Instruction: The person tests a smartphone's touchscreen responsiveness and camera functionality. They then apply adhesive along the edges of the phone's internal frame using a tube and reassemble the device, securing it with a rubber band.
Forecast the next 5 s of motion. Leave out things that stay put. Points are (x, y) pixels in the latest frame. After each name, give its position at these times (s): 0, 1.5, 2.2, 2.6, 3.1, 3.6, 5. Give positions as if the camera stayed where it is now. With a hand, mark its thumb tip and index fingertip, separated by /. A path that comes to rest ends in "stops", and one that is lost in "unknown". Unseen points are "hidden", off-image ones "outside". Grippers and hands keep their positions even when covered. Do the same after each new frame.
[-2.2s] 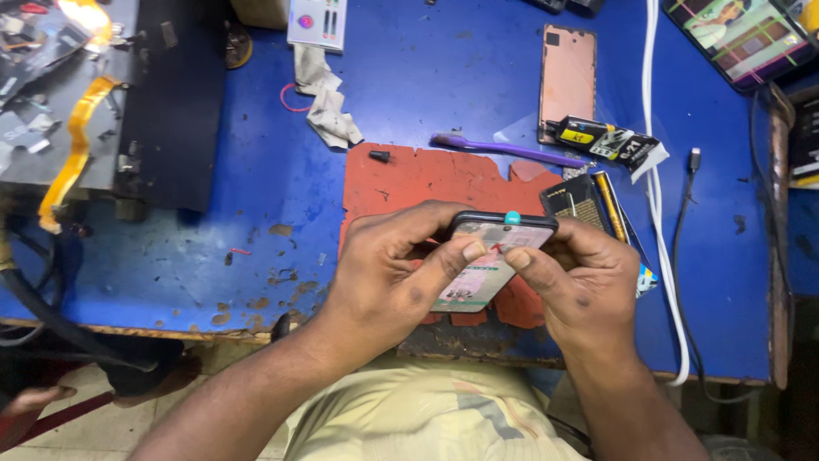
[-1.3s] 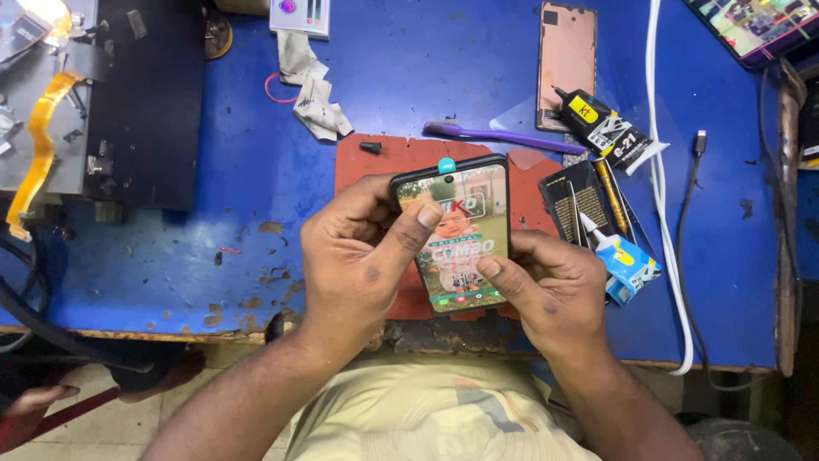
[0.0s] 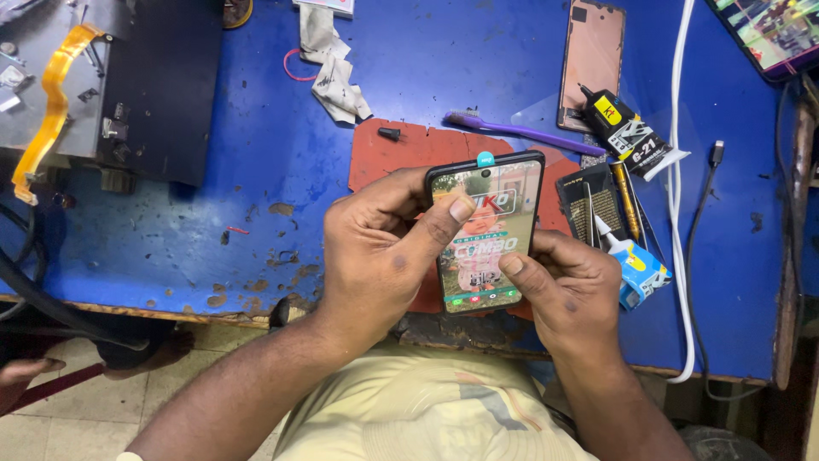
black smartphone with lit screen: (484, 234) (448, 220) (505, 241) (510, 260) (507, 254) (511, 257) (313, 271)
left hand: (460, 205)/(468, 194) (417, 213)/(405, 184) (481, 255)/(486, 229) (496, 270)/(503, 232) (493, 264)/(500, 235) (501, 270)/(509, 241) (316, 245)/(337, 190)
right hand: (508, 259)/(502, 238) (507, 263)/(520, 240) (551, 253)/(568, 222) (529, 273)/(542, 246) (530, 267)/(544, 241) (536, 274)/(550, 244) (410, 122)/(407, 115)

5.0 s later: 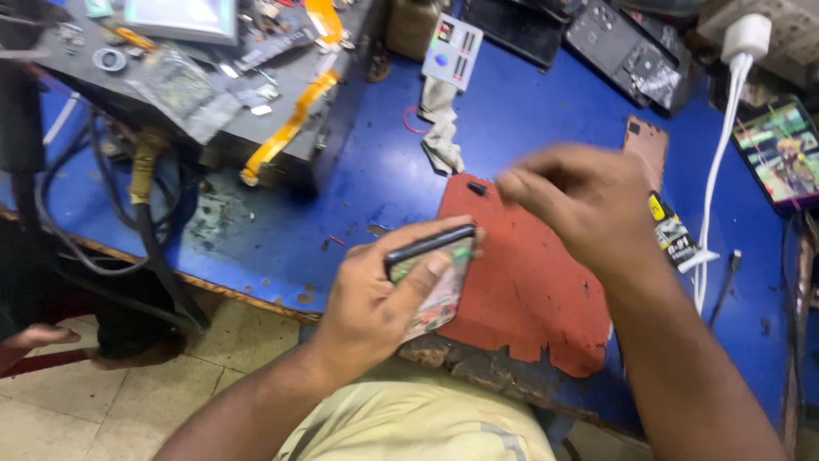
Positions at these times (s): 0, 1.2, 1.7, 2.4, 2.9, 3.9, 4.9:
black smartphone with lit screen: (433, 279) (469, 297) (506, 280) (541, 164) (547, 261) (530, 314) (512, 233)
pink rubber band: (415, 120) (536, 262) (491, 271) (537, 161) (557, 272) (520, 305) (485, 228)
left hand: (445, 258)/(464, 219) (482, 294)/(500, 261) (516, 243)/(495, 226) (472, 42)/(531, 39) (573, 224)/(587, 191) (552, 281)/(557, 256) (490, 175)/(485, 146)
right hand: (512, 184)/(508, 179) (632, 289)/(611, 304) (507, 361)/(503, 302) (707, 366)/(681, 395) (556, 324)/(565, 247) (595, 300)/(595, 263) (569, 342)/(595, 277)

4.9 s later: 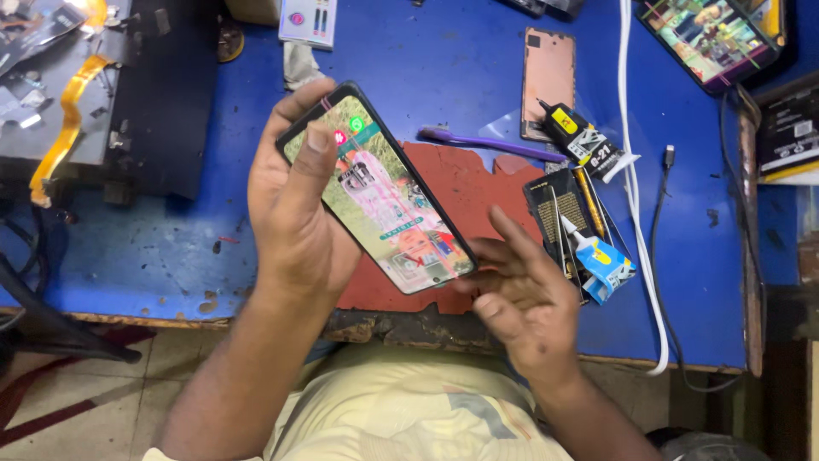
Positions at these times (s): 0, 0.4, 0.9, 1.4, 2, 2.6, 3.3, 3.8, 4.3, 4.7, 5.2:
black smartphone with lit screen: (377, 190) (426, 221) (430, 235) (441, 245) (442, 217) (438, 249) (450, 258) (451, 246) (436, 274) (411, 293) (202, 375)
pink rubber band: (388, 187) (423, 227) (430, 226) (442, 241) (425, 213) (416, 234) (426, 256) (432, 242) (424, 243) (396, 275) (187, 376)
left hand: (319, 129)/(322, 97) (372, 212)/(340, 134) (397, 239)/(370, 207) (406, 262)/(398, 233) (431, 241)/(438, 222) (445, 246)/(440, 215) (451, 268)/(455, 237) (457, 253)/(452, 227) (454, 241)/(447, 222) (434, 266)/(429, 227) (195, 337)/(197, 307)
right hand: (479, 292)/(498, 215) (471, 256)/(490, 209) (471, 255)/(484, 228) (477, 262)/(489, 243) (477, 248)/(477, 207) (461, 264)/(461, 244) (485, 265)/(492, 240) (486, 251)/(494, 221) (483, 234)/(483, 209) (450, 246)/(453, 217) (195, 269)/(175, 251)

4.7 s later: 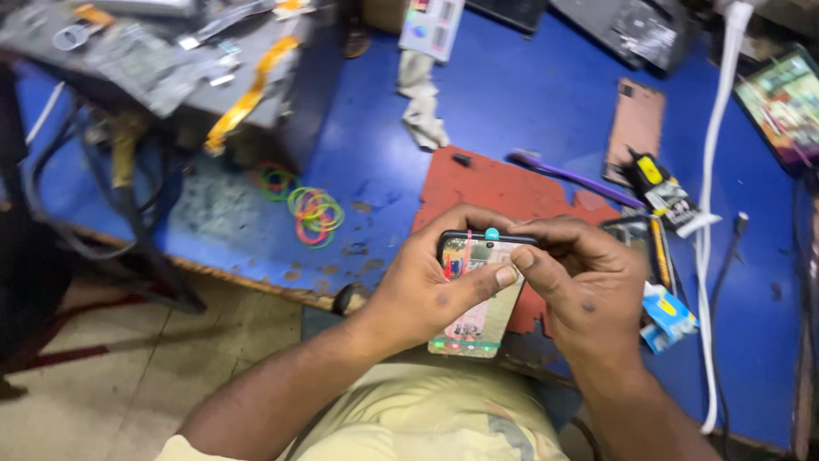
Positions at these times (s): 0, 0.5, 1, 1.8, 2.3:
black smartphone with lit screen: (476, 295) (253, 346) (281, 327) (430, 306) (381, 153)
pink rubber band: (463, 275) (238, 345) (268, 331) (400, 292) (371, 199)
yellow-green rubber band: hidden (250, 231) (330, 210) (469, 316) (541, 337)
left hand: (511, 272)/(505, 234) (254, 307)/(256, 278) (289, 295)/(297, 260) (450, 294)/(423, 275) (278, 18)/(338, 4)
right hand: (519, 255)/(524, 228) (260, 242)/(245, 221) (347, 220)/(349, 212) (454, 365)/(434, 265) (624, 405)/(603, 409)

